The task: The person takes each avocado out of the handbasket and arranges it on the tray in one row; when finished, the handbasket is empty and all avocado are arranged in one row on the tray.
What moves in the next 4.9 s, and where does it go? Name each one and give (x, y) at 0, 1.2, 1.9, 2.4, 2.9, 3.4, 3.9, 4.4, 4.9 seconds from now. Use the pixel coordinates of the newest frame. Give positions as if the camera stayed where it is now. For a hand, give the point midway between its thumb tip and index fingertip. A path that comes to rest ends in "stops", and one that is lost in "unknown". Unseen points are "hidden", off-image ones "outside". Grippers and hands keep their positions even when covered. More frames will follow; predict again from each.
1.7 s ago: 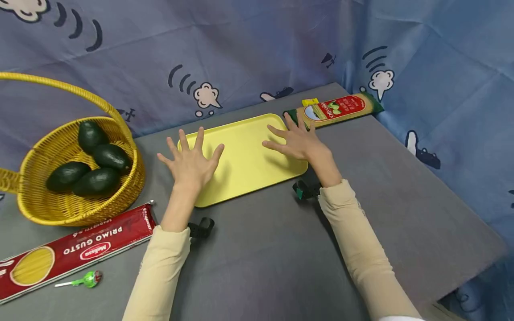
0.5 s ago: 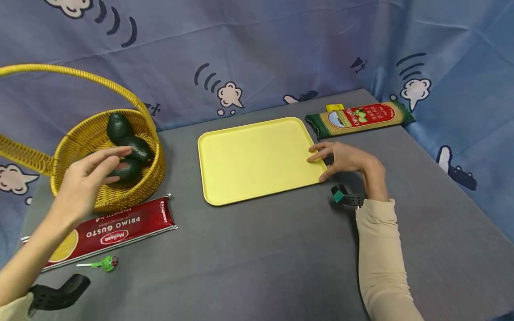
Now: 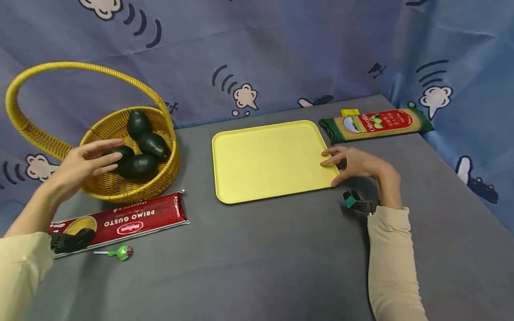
dark green avocado: (138, 167) (138, 167) (143, 165) (144, 165) (137, 164) (129, 162) (126, 160) (124, 157) (141, 162)

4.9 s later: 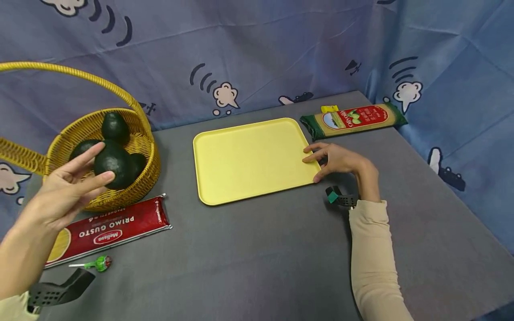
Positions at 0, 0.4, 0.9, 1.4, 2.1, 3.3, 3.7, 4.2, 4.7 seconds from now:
dark green avocado: (115, 166) (152, 163) (195, 156) (218, 148) (231, 141) (283, 124) (286, 124) (289, 119) (292, 119)
left hand: (117, 158) (159, 157) (204, 150) (227, 143) (241, 135) (297, 118) stops

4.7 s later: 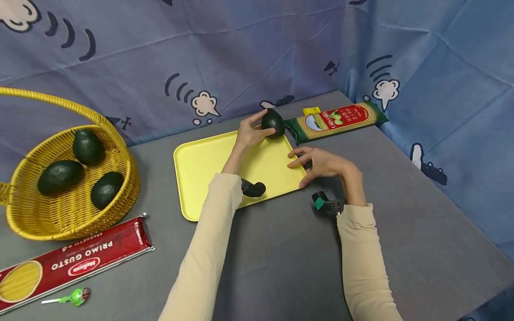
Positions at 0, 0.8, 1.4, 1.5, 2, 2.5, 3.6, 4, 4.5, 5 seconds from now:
dark green avocado: (107, 189) (107, 189) (107, 189) (107, 189) (107, 187) (106, 186) (89, 181) (99, 177) (157, 169) (202, 155)
left hand: (279, 120) (214, 146) (115, 169) (115, 172) (125, 178) (121, 179) (96, 170) (107, 168) (166, 161) (213, 148)

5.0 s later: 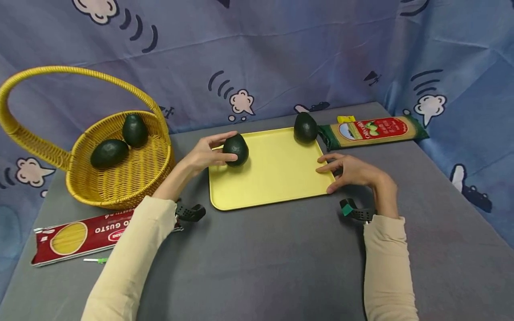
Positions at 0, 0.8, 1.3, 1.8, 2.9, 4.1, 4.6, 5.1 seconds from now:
dark green avocado: (235, 150) (254, 138) (253, 135) (273, 132) (284, 129) stops
left hand: (246, 144) (263, 133) (262, 131) (282, 128) (293, 126) (258, 130) (211, 136) (135, 129)

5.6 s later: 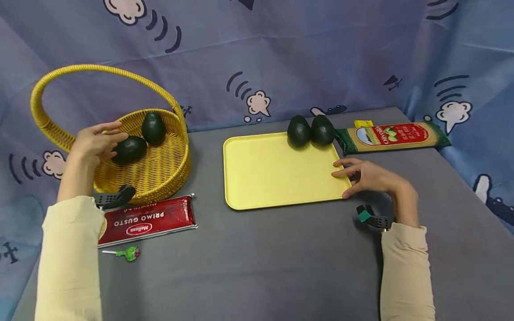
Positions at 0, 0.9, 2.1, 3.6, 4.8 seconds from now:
dark green avocado: (128, 150) (137, 150) (145, 153) (136, 157) (205, 162)
left hand: (137, 126) (141, 136) (154, 142) (147, 146) (212, 156)

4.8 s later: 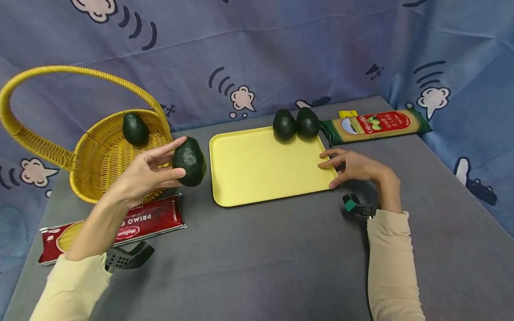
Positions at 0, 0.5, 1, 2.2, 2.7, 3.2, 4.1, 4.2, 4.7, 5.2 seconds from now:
dark green avocado: (189, 161) (226, 151) (233, 141) (262, 130) stops
left hand: (195, 155) (232, 146) (240, 135) (273, 125) (271, 126) (262, 125) (210, 123) (200, 124) (150, 131) (126, 123)

